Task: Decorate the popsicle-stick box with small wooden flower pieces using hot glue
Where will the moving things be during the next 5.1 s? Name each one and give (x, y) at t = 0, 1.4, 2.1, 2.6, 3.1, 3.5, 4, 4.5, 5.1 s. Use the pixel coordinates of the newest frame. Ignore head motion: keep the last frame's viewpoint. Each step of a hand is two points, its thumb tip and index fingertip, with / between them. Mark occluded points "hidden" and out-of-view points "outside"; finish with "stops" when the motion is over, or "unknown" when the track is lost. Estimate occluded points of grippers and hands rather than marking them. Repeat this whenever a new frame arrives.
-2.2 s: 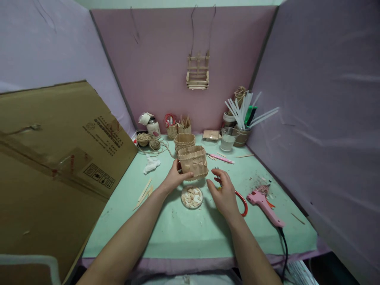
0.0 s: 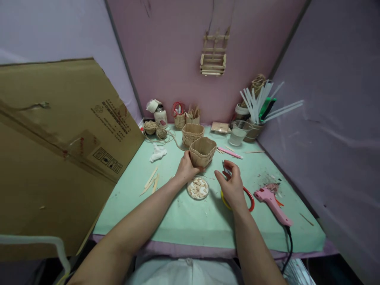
bunch of thin wooden sticks: (151, 181) (160, 167) (176, 155) stops
left hand: (205, 170)/(193, 151) (153, 172)/(157, 175) (186, 132)/(187, 123) (188, 134)/(189, 118) (181, 149)/(182, 142) (183, 161)/(185, 155) (182, 163)/(184, 161) (181, 163)/(184, 164) (190, 171)/(192, 172)
right hand: (216, 170)/(224, 162) (208, 172)/(207, 182) unknown

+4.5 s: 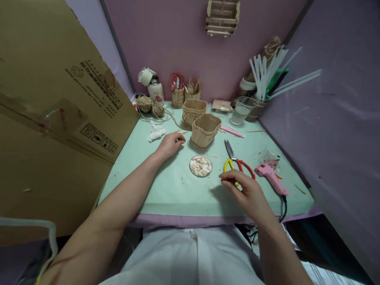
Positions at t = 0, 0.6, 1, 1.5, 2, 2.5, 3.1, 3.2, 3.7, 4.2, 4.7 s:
left hand: (182, 141)/(185, 142) (192, 149)/(194, 150) (203, 161)/(204, 161) (197, 148)/(198, 147) (199, 149)/(196, 146) (204, 148)/(199, 145) (204, 149)/(200, 146) (204, 149)/(200, 146) (196, 143)/(192, 141) stops
right hand: (224, 179)/(220, 179) (213, 160)/(209, 161) (211, 158)/(208, 158) (208, 159)/(205, 161) (207, 158)/(204, 160) (205, 148)/(205, 146) (204, 148)/(205, 148) (204, 148)/(205, 148) (209, 157)/(204, 157) (207, 159)/(202, 161) (206, 160)/(201, 163)

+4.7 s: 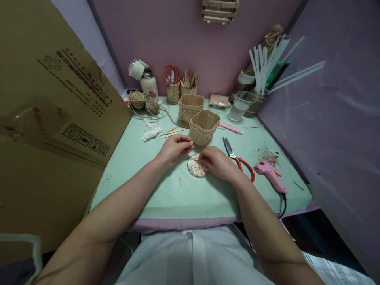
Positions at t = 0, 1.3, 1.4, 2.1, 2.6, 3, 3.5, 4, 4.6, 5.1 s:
pink hot glue gun: (270, 174) (270, 174) (270, 174) (270, 174) (270, 174) (270, 174) (270, 174) (270, 169) (268, 166) (235, 166)
small wooden petal piece: (193, 146) (199, 147) (199, 147) (199, 148) (201, 149) (200, 148) (200, 147) (197, 144) (198, 146) (200, 148)
left hand: (194, 143)/(191, 141) (204, 147)/(198, 145) (204, 146)/(198, 145) (204, 148)/(198, 145) (205, 148)/(200, 147) (204, 148)/(200, 146) (203, 147)/(200, 144) (199, 144)/(196, 142) (199, 147)/(197, 144) (202, 148)/(199, 142)
right hand: (205, 159)/(200, 162) (201, 146)/(203, 148) (202, 146)/(203, 147) (202, 147)/(203, 148) (203, 147)/(204, 149) (216, 160)/(215, 162) (238, 167)/(232, 164) (261, 173)/(272, 170) (271, 171)/(252, 167) (238, 172)/(221, 169)

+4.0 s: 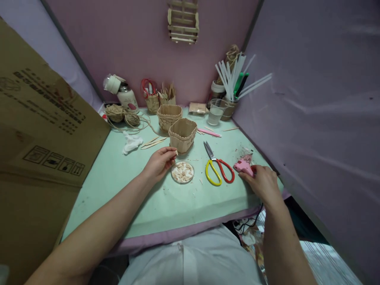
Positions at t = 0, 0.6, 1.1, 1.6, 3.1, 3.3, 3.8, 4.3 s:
pink hot glue gun: (247, 168) (239, 166) (212, 170) (211, 170) (211, 172) (222, 172) (251, 165) (243, 170)
right hand: (240, 172)/(249, 169) (242, 170)/(228, 168) (215, 175)/(202, 174) (215, 175)/(203, 174) (215, 177)/(202, 179) (227, 177)/(214, 177) (255, 169)/(241, 168) (228, 170)/(226, 168)

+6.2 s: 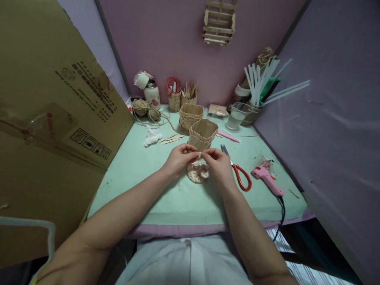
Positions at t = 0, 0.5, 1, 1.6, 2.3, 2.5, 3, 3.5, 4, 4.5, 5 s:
left hand: (202, 153)/(196, 151) (202, 153)/(195, 150) (202, 152)/(195, 151) (202, 153)/(195, 151) (201, 153)/(195, 151) (203, 153)/(197, 152) (204, 155)/(200, 157) stops

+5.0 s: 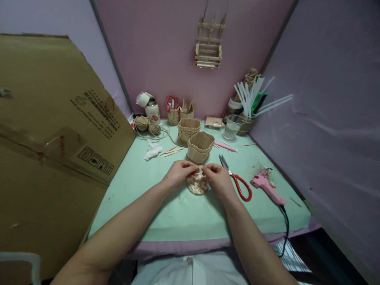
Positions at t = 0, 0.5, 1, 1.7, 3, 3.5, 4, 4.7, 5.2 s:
popsicle-stick box with petal decorations: (200, 147) (200, 147) (200, 147) hidden (196, 150) (198, 149) (200, 150) (203, 152) (203, 156)
pink hot glue gun: (267, 186) (267, 186) (267, 186) (267, 186) (267, 186) (267, 186) (267, 186) (264, 182) (255, 167)
small wooden petal piece: (200, 168) (197, 167) (187, 159) (191, 161) (189, 141) (194, 145) (196, 145) (197, 149) (194, 155)
left hand: (202, 167)/(200, 169) (200, 167)/(198, 169) (189, 159)/(186, 160) (193, 160)/(191, 161) (191, 142)/(187, 144) (196, 142)/(193, 143) (197, 143)/(195, 144) (196, 146)/(194, 147) (195, 155)/(193, 157)
right hand: (202, 167)/(202, 170) (204, 165)/(201, 169) (265, 177)/(265, 174) unknown

